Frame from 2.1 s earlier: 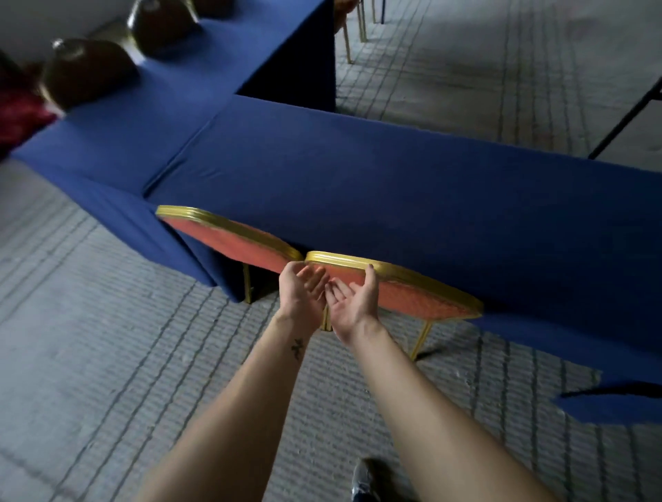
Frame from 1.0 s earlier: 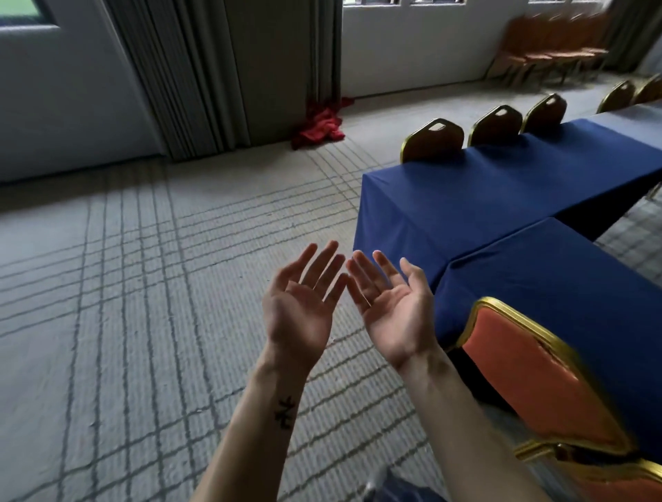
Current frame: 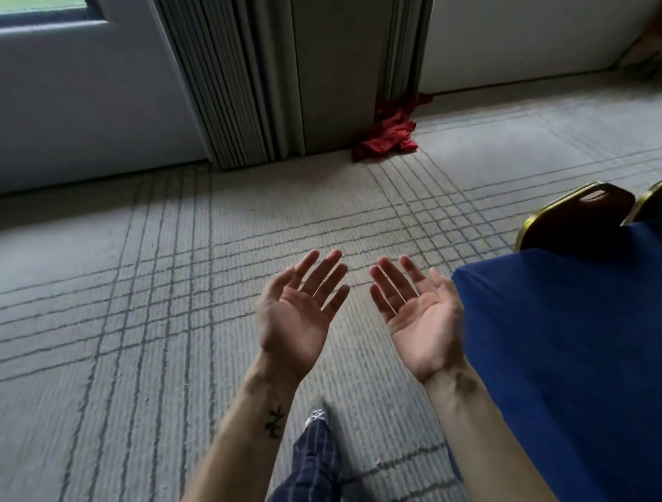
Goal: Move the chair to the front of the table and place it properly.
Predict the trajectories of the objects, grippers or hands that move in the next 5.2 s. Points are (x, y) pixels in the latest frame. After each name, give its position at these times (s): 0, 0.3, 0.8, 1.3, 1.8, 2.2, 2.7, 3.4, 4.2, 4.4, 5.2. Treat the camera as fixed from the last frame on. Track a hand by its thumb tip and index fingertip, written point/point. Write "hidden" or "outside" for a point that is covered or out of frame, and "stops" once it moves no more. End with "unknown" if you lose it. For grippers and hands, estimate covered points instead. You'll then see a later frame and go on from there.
left hand: (298, 271)/(324, 254) (305, 144)/(332, 140) (377, 76)/(402, 80) (452, 45)/(473, 52) (516, 17)/(535, 23) (559, 16)/(575, 23) outside/(615, 3) outside outside outside outside
right hand: (427, 271)/(399, 263) (420, 156)/(390, 153) (459, 95)/(438, 95) (521, 62)/(503, 64) (577, 25)/(563, 28) (616, 27)/(603, 29) (650, 12)/(637, 16) outside outside outside outside

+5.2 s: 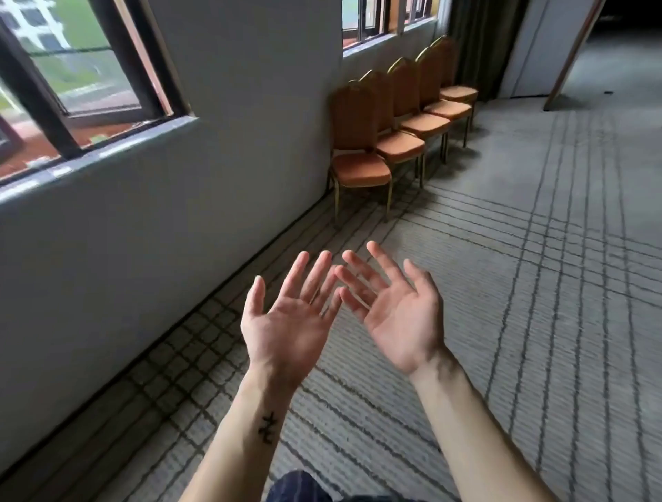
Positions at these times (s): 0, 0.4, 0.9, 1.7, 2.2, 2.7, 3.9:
left hand: (272, 275)/(315, 263) (307, 175)/(336, 176) (321, 113)/(342, 116) (326, 77)/(339, 82) (329, 55)/(342, 56) (339, 45)/(349, 49) (352, 67)/(359, 74)
right hand: (400, 264)/(368, 254) (385, 175)/(364, 174) (384, 109)/(372, 109) (366, 76)/(358, 78) (366, 57)/(360, 58) (374, 50)/(367, 52) (362, 79)/(361, 82)

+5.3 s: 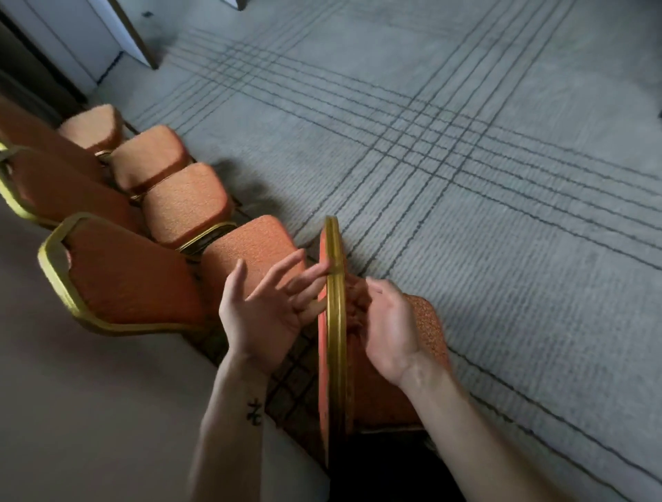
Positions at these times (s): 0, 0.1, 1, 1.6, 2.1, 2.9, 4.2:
orange banquet chair with gold frame: (364, 378) (386, 384) (460, 364) (430, 325) (410, 304) (457, 340) (503, 274)
left hand: (247, 257)/(301, 258) (294, 251)/(344, 254) (581, 269)/(621, 259) (495, 215)/(517, 192) (427, 186)/(426, 180) (523, 244)/(509, 242) (593, 135)/(573, 131)
right hand: (362, 279)/(330, 282) (406, 281)/(370, 282) (599, 301)/(622, 278) (508, 219)/(519, 191) (439, 191)/(442, 171) (551, 254)/(554, 252) (610, 125)/(629, 147)

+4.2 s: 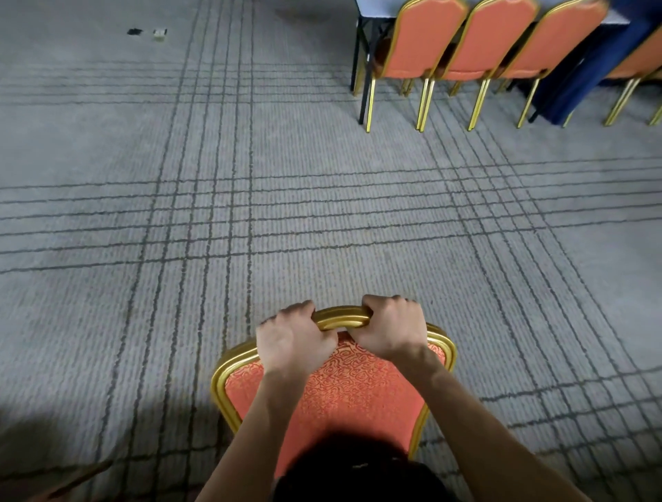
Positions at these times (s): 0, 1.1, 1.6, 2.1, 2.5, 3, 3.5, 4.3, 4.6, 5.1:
orange banquet chair with gold frame: (346, 404) (521, 190) (578, 121) outside outside outside outside outside outside outside
left hand: (333, 319)/(314, 314) (520, 151)/(513, 136) (586, 93)/(574, 82) outside outside outside outside outside outside outside
right hand: (342, 318)/(369, 319) (563, 146)/(582, 160) (621, 91)/(639, 98) outside outside outside outside outside outside outside

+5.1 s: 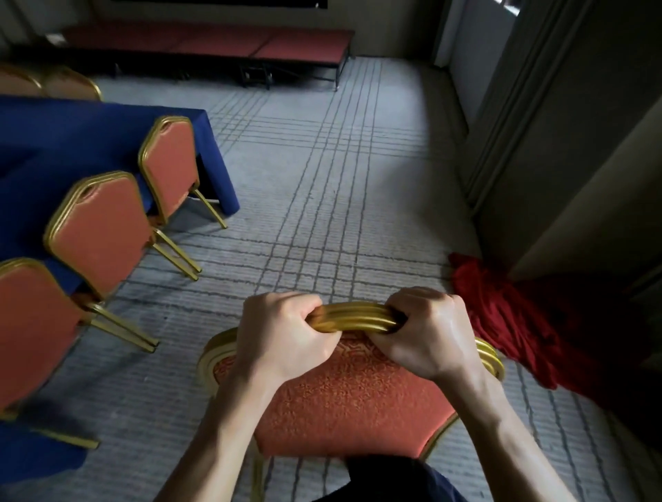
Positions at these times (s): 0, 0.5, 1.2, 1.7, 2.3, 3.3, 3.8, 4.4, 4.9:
orange banquet chair with gold frame: (350, 409) (355, 218) (310, 113) (315, 87) (302, 61) (265, 31) (242, 21) (203, 13) (180, 9)
left hand: (326, 326)/(302, 330) (329, 183)/(314, 183) (303, 98)/(290, 94) (309, 72)/(301, 75) (299, 48)/(290, 53) (257, 23)/(252, 23) (230, 15)/(226, 14) (193, 8)/(190, 7) (167, 7)/(165, 3)
right hand: (371, 317)/(401, 326) (357, 178)/(377, 175) (319, 91)/(332, 92) (321, 71)/(331, 72) (306, 48)/(314, 48) (261, 19)/(270, 21) (236, 14)/(242, 13) (198, 5)/(205, 6) (172, 2)/(176, 4)

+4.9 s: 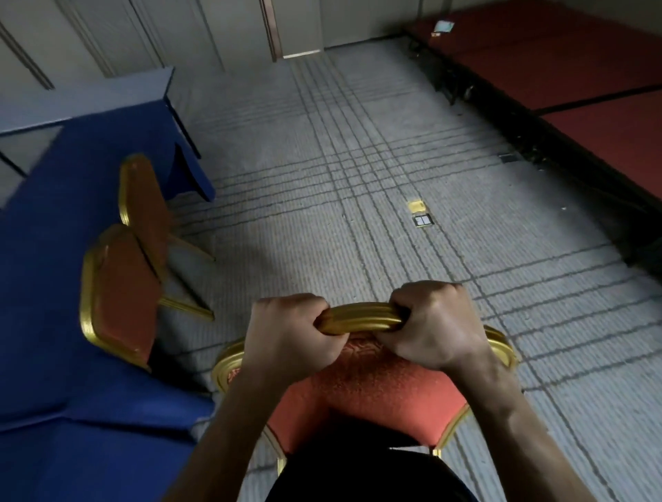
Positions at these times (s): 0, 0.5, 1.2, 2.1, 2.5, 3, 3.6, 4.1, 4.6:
orange banquet chair with gold frame: (364, 398) (349, 223) (302, 111) (257, 58) (226, 49) (197, 51) (149, 63) (122, 81) (131, 80)
left hand: (337, 324)/(309, 334) (327, 182)/(310, 189) (294, 90)/(282, 94) (243, 54)/(237, 52) (213, 45)/(208, 45) (181, 53)/(173, 47) (136, 70)/(132, 66) (112, 83)/(110, 84) (117, 84)/(116, 85)
right hand: (377, 325)/(408, 321) (354, 174)/(373, 167) (310, 88)/(323, 88) (251, 45)/(260, 38) (221, 41)/(228, 36) (184, 46)/(190, 44) (136, 61)/(138, 53) (114, 82)/(117, 74) (115, 78)/(121, 75)

